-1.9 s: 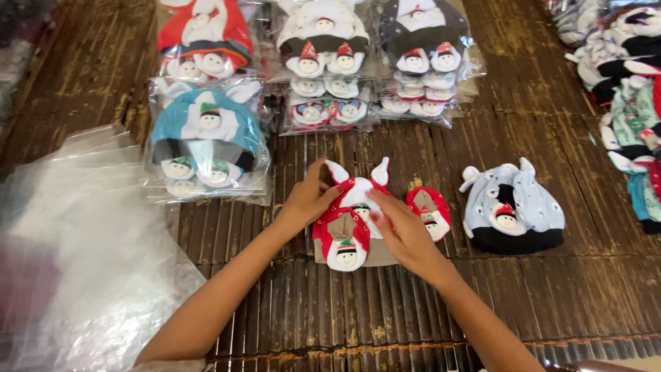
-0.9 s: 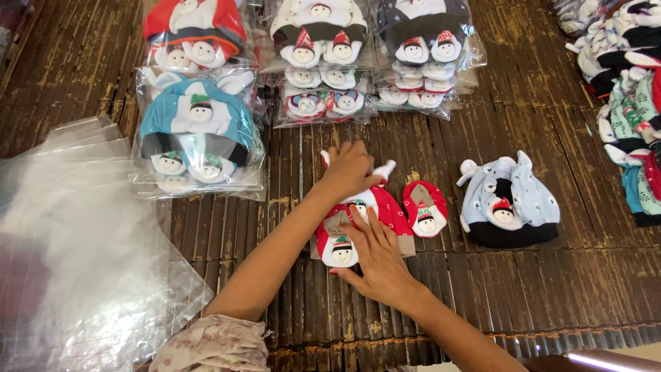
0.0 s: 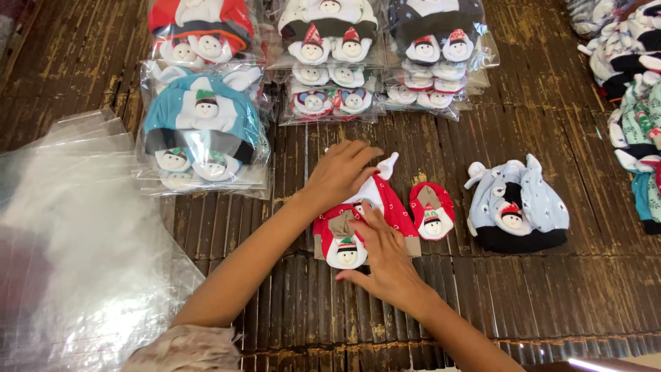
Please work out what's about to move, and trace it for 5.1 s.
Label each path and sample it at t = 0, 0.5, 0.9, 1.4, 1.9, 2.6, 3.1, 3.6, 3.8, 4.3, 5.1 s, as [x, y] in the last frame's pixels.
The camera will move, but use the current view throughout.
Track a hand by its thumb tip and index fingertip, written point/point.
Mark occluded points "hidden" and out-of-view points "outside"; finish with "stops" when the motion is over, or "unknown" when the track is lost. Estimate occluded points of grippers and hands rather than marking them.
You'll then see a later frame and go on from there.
red baby bootie with snowman face: [344, 240] [383, 210] [406, 203] [343, 274] [352, 267] [342, 262] [345, 262] [340, 263] [341, 262] [340, 267] [340, 268]
left hand: [375, 171]/[379, 153] [338, 227]/[344, 223] [334, 251]/[340, 244] [339, 241]/[341, 239] [346, 240]/[352, 230] [334, 244]/[339, 242] [327, 253]/[332, 248] [345, 240]/[359, 219] stops
right hand: [339, 275]/[351, 222] [407, 217]/[395, 207] [443, 197]/[428, 196] [354, 287]/[346, 272] [362, 267]/[359, 256] [349, 288]/[349, 253] [366, 276]/[363, 259] [354, 283]/[347, 268] [353, 277]/[351, 268] [349, 290]/[348, 281] [358, 274]/[354, 267]

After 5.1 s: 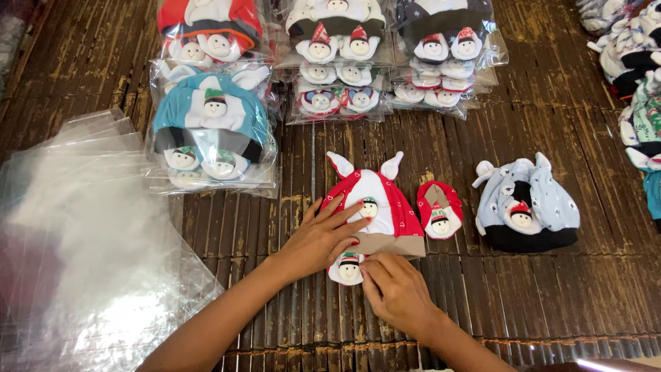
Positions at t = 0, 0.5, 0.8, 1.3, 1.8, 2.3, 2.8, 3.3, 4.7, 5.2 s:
red baby bootie with snowman face: [439, 210] [439, 210] [439, 210] [439, 210] [439, 210] [446, 208] [390, 267] [388, 266] [390, 265] [395, 263]
left hand: [352, 243]/[367, 220] [342, 243]/[366, 226] [333, 247]/[367, 226] [332, 249]/[364, 214] [360, 245]/[370, 239] [384, 253]/[389, 243] [388, 236]/[393, 236] [390, 250]/[394, 243] [377, 259]/[389, 241] [370, 254]/[379, 254]
right hand: [366, 273]/[363, 265] [355, 271]/[356, 265] [356, 274]/[356, 270] [354, 250]/[357, 246] [463, 234]/[450, 218] [448, 222]/[447, 207] [391, 293]/[382, 271] [397, 278]/[399, 256] [397, 273]/[399, 269] [403, 253]/[401, 240]

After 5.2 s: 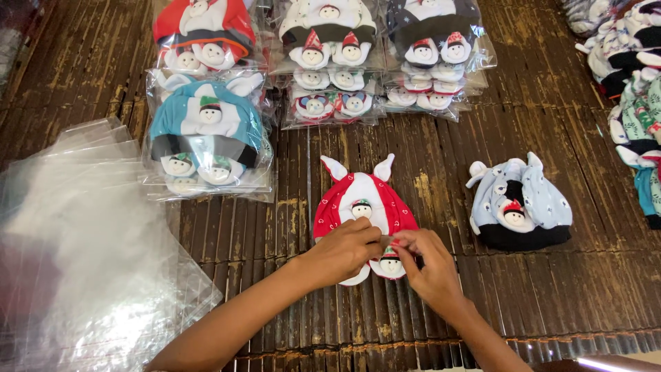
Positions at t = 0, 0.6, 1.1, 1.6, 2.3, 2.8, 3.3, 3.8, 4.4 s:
clear plastic bag: hidden hidden hidden hidden hidden [107, 262] [95, 258] [110, 262] [120, 226]
left hand: [365, 255]/[374, 254] [332, 261]/[350, 240] [327, 260]/[339, 245] [320, 264]/[332, 253] [320, 262]/[332, 252] [187, 293]/[186, 271] [117, 254]/[119, 249] [170, 277]/[160, 266] [165, 247]/[158, 241]
right hand: [397, 253]/[395, 240] [363, 268]/[365, 262] [351, 270]/[356, 267] [359, 255]/[359, 254] [396, 243]/[396, 239] [418, 233]/[416, 228] [416, 237]/[413, 230] [413, 243]/[408, 237] [382, 254]/[372, 231]

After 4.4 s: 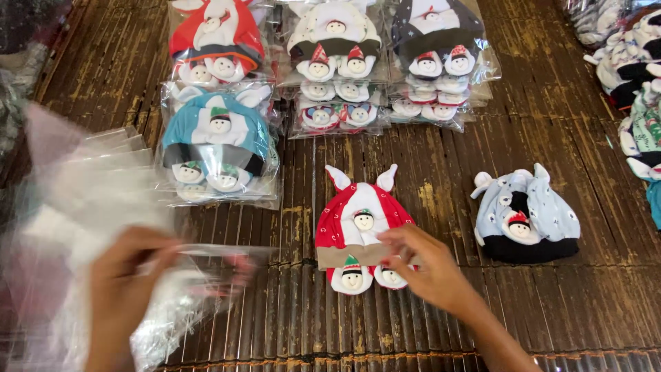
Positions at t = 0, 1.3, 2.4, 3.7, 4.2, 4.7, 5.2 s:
red and white baby hat with ears: [366, 223] [367, 221] [380, 253] [375, 264] stops
red baby bootie with snowman face: [350, 276] [351, 276] [369, 313] [368, 317] [369, 316] [369, 322] [367, 324]
red baby bootie with snowman face: [390, 274] [396, 270] [417, 305] [412, 312] [413, 309] [409, 318] [411, 313]
clear plastic bag: [134, 232] [354, 193] [349, 187] [340, 186] [346, 186] [342, 187] [340, 189]
left hand: [176, 254]/[170, 247] [352, 221]/[357, 206] [351, 196]/[362, 187] [375, 212]/[382, 201] [397, 233]/[406, 214] [378, 235]/[384, 210] [361, 254]/[374, 225]
right hand: [387, 263]/[377, 239] [393, 232]/[410, 225] [389, 256]/[387, 235] [357, 264]/[355, 239] [354, 263]/[354, 240] [383, 271]/[379, 253] [404, 287]/[426, 273]

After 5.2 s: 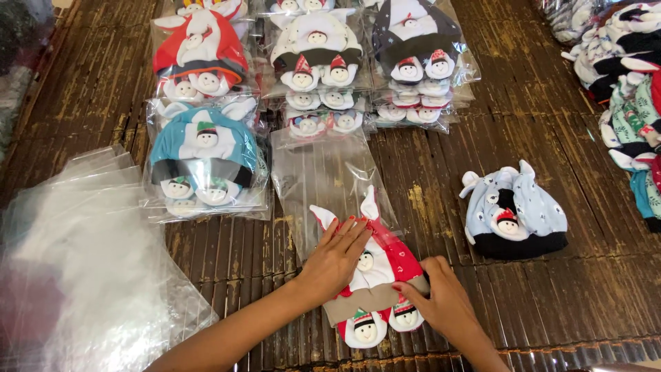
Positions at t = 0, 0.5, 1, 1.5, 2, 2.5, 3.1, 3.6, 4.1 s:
red and white baby hat with ears: [368, 265] [379, 230] [375, 233] [363, 233] [361, 224] [367, 230] [361, 216] [360, 228] [357, 196]
red baby bootie with snowman face: [362, 328] [385, 284] [377, 289] [365, 290] [361, 283] [349, 292] [348, 272] [350, 291] hidden
red baby bootie with snowman face: [405, 314] [417, 267] [411, 270] [396, 269] [398, 259] [391, 280] [389, 255] hidden hidden
clear plastic bag: [330, 193] [342, 200] [342, 202] [336, 200] [345, 203] [362, 208] [353, 200] [356, 212] [358, 206]
left hand: [353, 257]/[366, 228] [370, 234]/[379, 204] [380, 238]/[383, 203] [382, 239]/[396, 208] [381, 248]/[394, 218] [371, 265]/[390, 248] [369, 250]/[394, 234] [367, 269]/[396, 240] [378, 251]/[403, 234]
right hand: [398, 288]/[419, 274] [411, 235]/[427, 223] [400, 261]/[408, 233] [392, 252]/[392, 227] [406, 258]/[399, 240] [382, 305]/[378, 294] [358, 278]/[363, 259] [367, 288]/[366, 274] [363, 284]/[360, 272]

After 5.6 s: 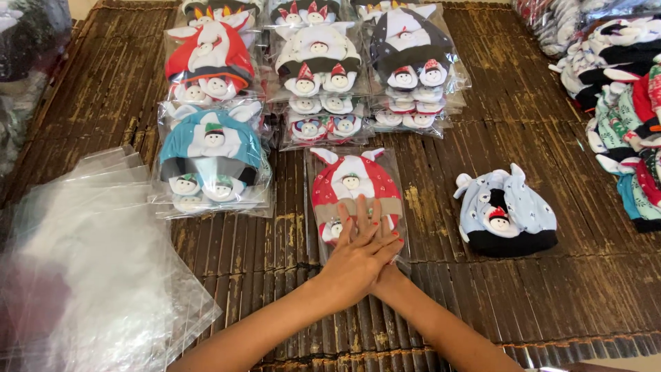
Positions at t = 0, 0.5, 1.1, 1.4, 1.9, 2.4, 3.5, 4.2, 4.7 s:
red and white baby hat with ears: [353, 185] [352, 180] [354, 175] [352, 176] [355, 179] [356, 177] [363, 182] [276, 125] [206, 114]
red baby bootie with snowman face: [334, 229] [333, 223] [338, 218] [336, 219] [337, 222] [338, 210] [341, 218] [242, 184] [174, 160]
red baby bootie with snowman face: [378, 226] [377, 217] [375, 214] [373, 214] [376, 218] [377, 206] [379, 221] [297, 185] [217, 158]
clear plastic bag: [357, 209] [357, 209] [360, 208] [355, 207] [360, 211] [360, 199] [365, 195] [276, 141] [206, 125]
left hand: [379, 267]/[397, 242] [380, 266]/[395, 240] [337, 231]/[335, 235] [310, 228]/[308, 234] [308, 232]/[307, 233] [313, 227]/[309, 227] [332, 204]/[320, 188] [229, 166]/[212, 136] [160, 149]/[144, 123]
right hand: [344, 234]/[344, 209] [324, 226]/[325, 203] [421, 229]/[414, 227] [406, 220]/[402, 224] [414, 224]/[411, 228] [419, 215]/[413, 219] [407, 222]/[414, 213] [405, 239]/[406, 223] [417, 246]/[413, 229]

